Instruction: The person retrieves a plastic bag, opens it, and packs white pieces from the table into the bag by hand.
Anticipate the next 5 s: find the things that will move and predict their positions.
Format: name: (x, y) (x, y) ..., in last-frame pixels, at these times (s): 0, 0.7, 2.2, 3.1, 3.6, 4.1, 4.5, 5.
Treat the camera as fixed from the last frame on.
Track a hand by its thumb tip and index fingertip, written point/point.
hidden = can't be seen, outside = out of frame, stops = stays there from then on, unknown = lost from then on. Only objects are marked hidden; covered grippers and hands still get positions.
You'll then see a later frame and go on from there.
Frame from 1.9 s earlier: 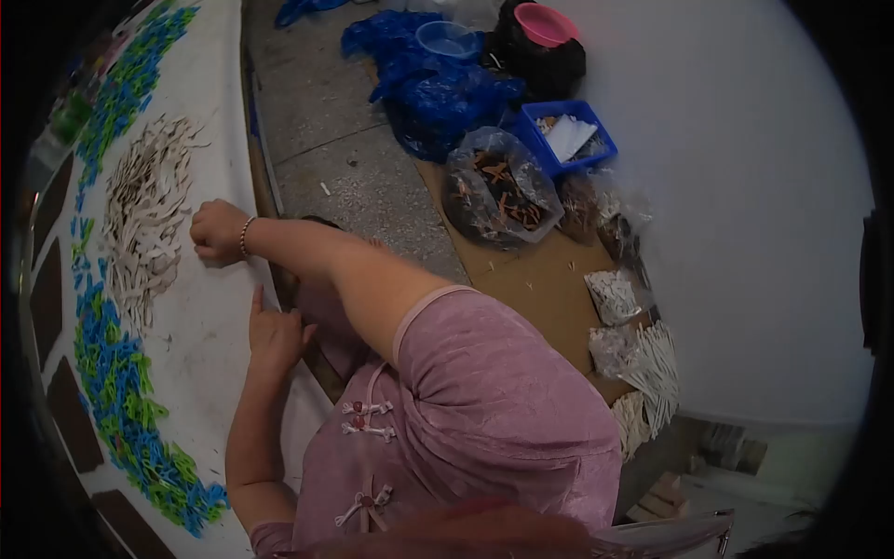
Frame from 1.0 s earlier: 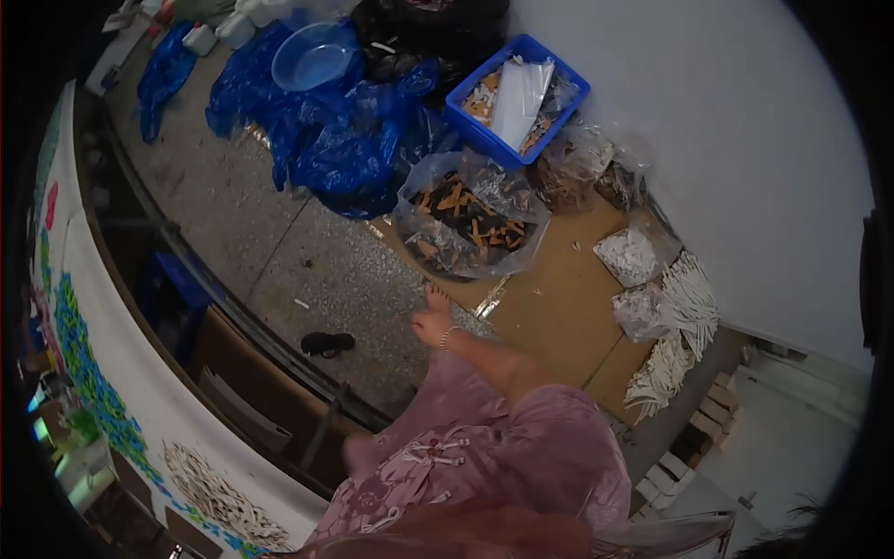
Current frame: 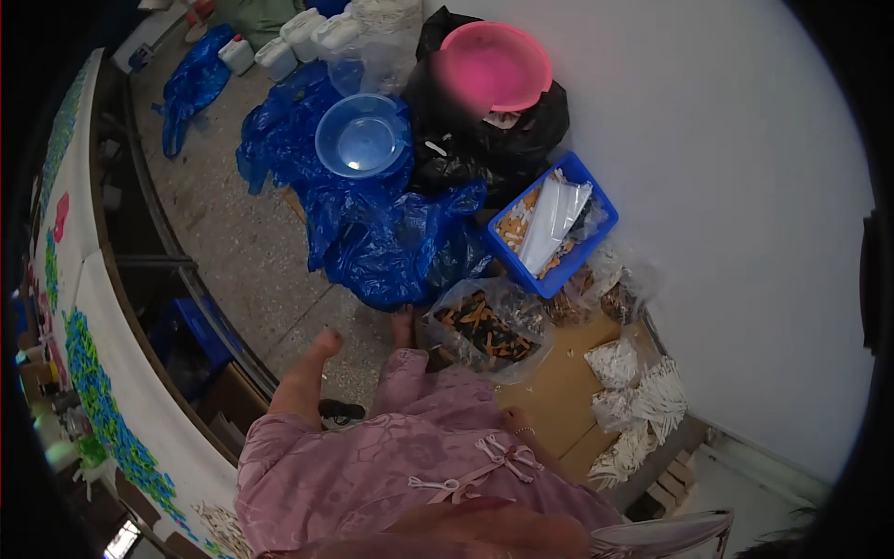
clear plastic bag: (553, 221) (553, 221) (662, 257) (572, 525) (613, 501) (753, 471) (649, 460) outside
left hand: (343, 338)/(339, 338) (512, 262)/(510, 261) (703, 230)/(691, 238) outside outside/(457, 546) (629, 500)/(633, 475) (584, 557)/(584, 551) outside
right hand: (501, 411)/(501, 413) (528, 402)/(533, 393) (595, 355)/(594, 348) (673, 510)/(665, 507) unknown

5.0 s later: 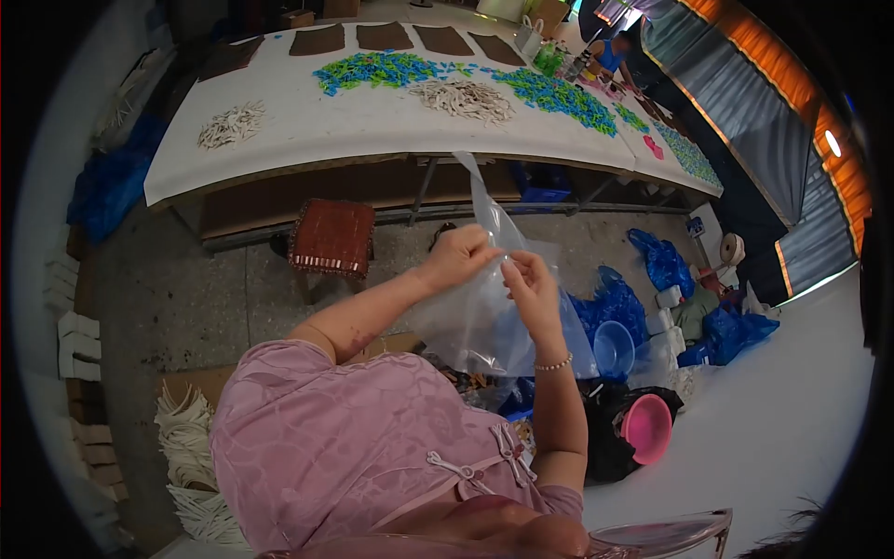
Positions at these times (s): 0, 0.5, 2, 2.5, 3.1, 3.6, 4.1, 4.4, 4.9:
clear plastic bag: (496, 293) (437, 252) (356, 259) (315, 291) (172, 249) (130, 204) (153, 58) (190, 48) (229, 59)
left hand: (493, 248)/(473, 250) (420, 210)/(405, 219) (327, 254)/(325, 244) (245, 308)/(249, 304) (99, 252)/(102, 259) (79, 168)/(89, 163) (117, 84)/(118, 81) (157, 65)/(159, 64) (202, 56)/(206, 48)
right hand: (507, 264)/(510, 259) (450, 223)/(445, 225) (412, 245)/(407, 242) (358, 229)/(348, 230) (238, 174)/(231, 184) (181, 167)/(181, 159) (188, 24)/(186, 27) (229, 32)/(234, 30) (232, 77)/(236, 69)

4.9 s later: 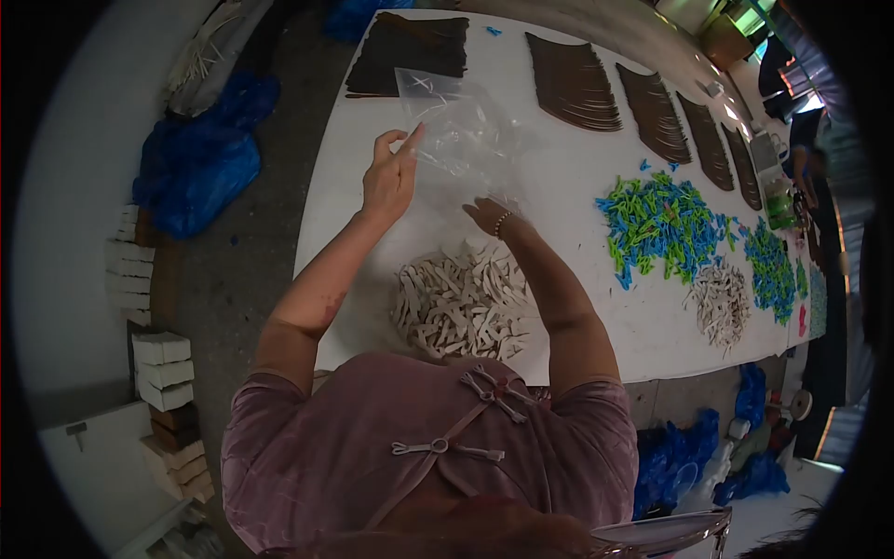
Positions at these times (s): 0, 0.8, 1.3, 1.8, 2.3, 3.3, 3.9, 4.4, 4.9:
clear plastic bag: (464, 140) (471, 162) stops
small pile of white strips: (461, 300) (461, 303) (469, 286) (468, 223) (465, 251) (472, 173) stops
left hand: (410, 155)/(421, 127) (411, 293)/(385, 257) (458, 293)/(458, 275) (468, 153)/(478, 166) (454, 234)/(445, 207) (439, 260)/(441, 231) (437, 333)/(443, 289) (442, 331)/(452, 318) (463, 224)/(465, 202)
right hand: (471, 191)/(477, 167) (520, 323)/(549, 309) (470, 296)/(482, 280) (501, 163)/(483, 166) (499, 248)/(517, 232) (469, 241)/(466, 231) (449, 320)/(456, 303) (465, 346)/(472, 324) (481, 219)/(481, 218)

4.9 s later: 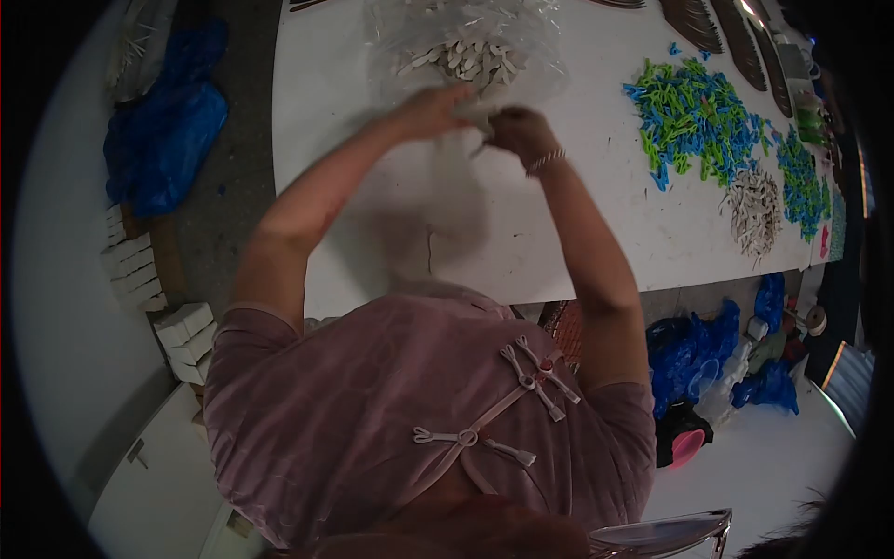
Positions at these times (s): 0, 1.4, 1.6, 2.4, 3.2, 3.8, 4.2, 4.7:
clear plastic bag: (465, 50) (497, 54) (502, 64) (564, 188) (635, 233) (688, 239) (698, 230) (690, 224)
small pile of white strips: (468, 60) (477, 61) (483, 51) hidden (597, 215) (669, 233) (685, 248) (676, 244)
left hand: (467, 130)/(466, 102) (444, 67)/(405, 13) (464, 109)/(447, 63) (570, 193)/(550, 180) (658, 223)/(644, 214) (699, 233)/(687, 231) (703, 235)/(690, 236) (715, 243)/(705, 241)
right hand: (489, 122)/(489, 118) (536, 305)/(547, 294) (536, 311)/(546, 298) (540, 466)/(542, 467) (599, 459)/(595, 460) (683, 364)/(679, 365) (687, 301)/(686, 302) (666, 263)/(664, 265)

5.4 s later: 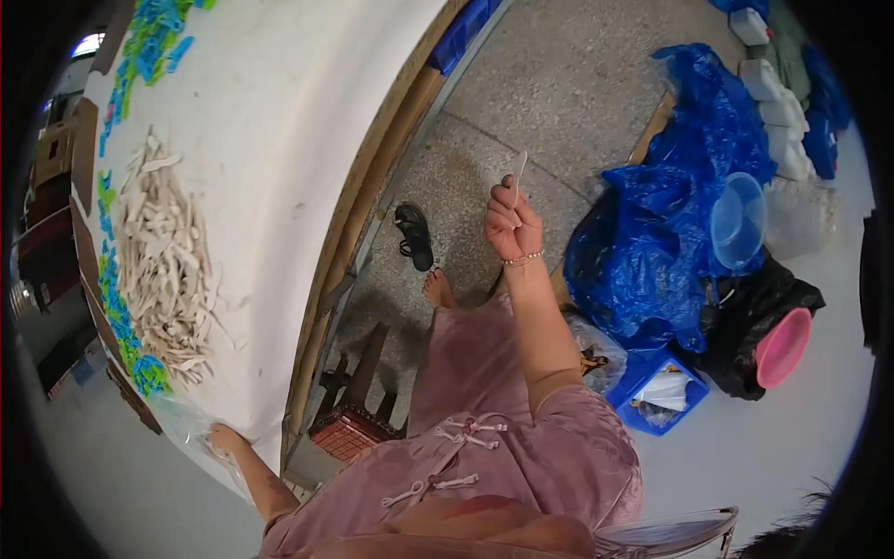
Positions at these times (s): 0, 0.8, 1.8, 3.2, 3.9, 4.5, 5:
clear plastic bag: (203, 436) (232, 403) (212, 405) (231, 393) stops
small pile of white strips: (218, 453) (227, 425) (209, 442) (225, 429) stops
large pile of white strips: (163, 266) (163, 266) (163, 266) (134, 295) (125, 304) (124, 293) (98, 305)
single white strip: (518, 175) (127, 300) hidden hidden hidden hidden hidden
left hand: (212, 424)/(214, 430) (210, 427)/(213, 429) (145, 488)/(137, 494) (121, 328)/(125, 331) (103, 282)/(107, 287) (52, 315)/(70, 277) (134, 388)/(150, 371)
right hand: (517, 192)/(511, 182) (117, 323)/(124, 300) (154, 434)/(156, 436) (120, 283)/(112, 236) (106, 315)/(97, 252) (125, 228)/(132, 207) (71, 226)/(91, 224)

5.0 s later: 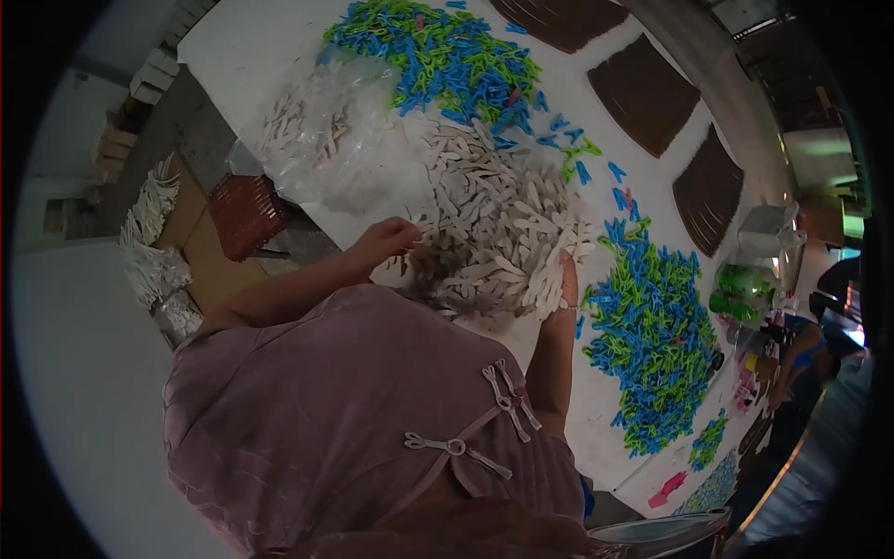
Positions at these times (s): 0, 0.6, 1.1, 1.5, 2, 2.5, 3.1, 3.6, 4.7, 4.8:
clear plastic bag: (332, 133) (332, 133) (316, 126) (305, 104) (304, 108) stops
large pile of white strips: (496, 231) (444, 190) (372, 158) (424, 160) (408, 134) (465, 183) (470, 148) (446, 143) (430, 137) (425, 135)
left hand: (416, 231)/(418, 233) (358, 227)/(342, 203) (289, 91)/(295, 86) (300, 103)/(293, 81) (281, 76)/(276, 52) (382, 90)/(393, 82) (405, 151)/(403, 144) (410, 164)/(420, 147) (385, 100)/(378, 88) (409, 125)/(407, 105)
right hand: (564, 252)/(551, 240) (491, 167)/(466, 160) (401, 139)/(389, 141) (363, 90)/(357, 99) (313, 105)/(317, 101) (551, 209)/(570, 202) (504, 202)/(510, 184) (445, 195)/(446, 175) (455, 149)/(459, 131) (450, 172)/(451, 151)

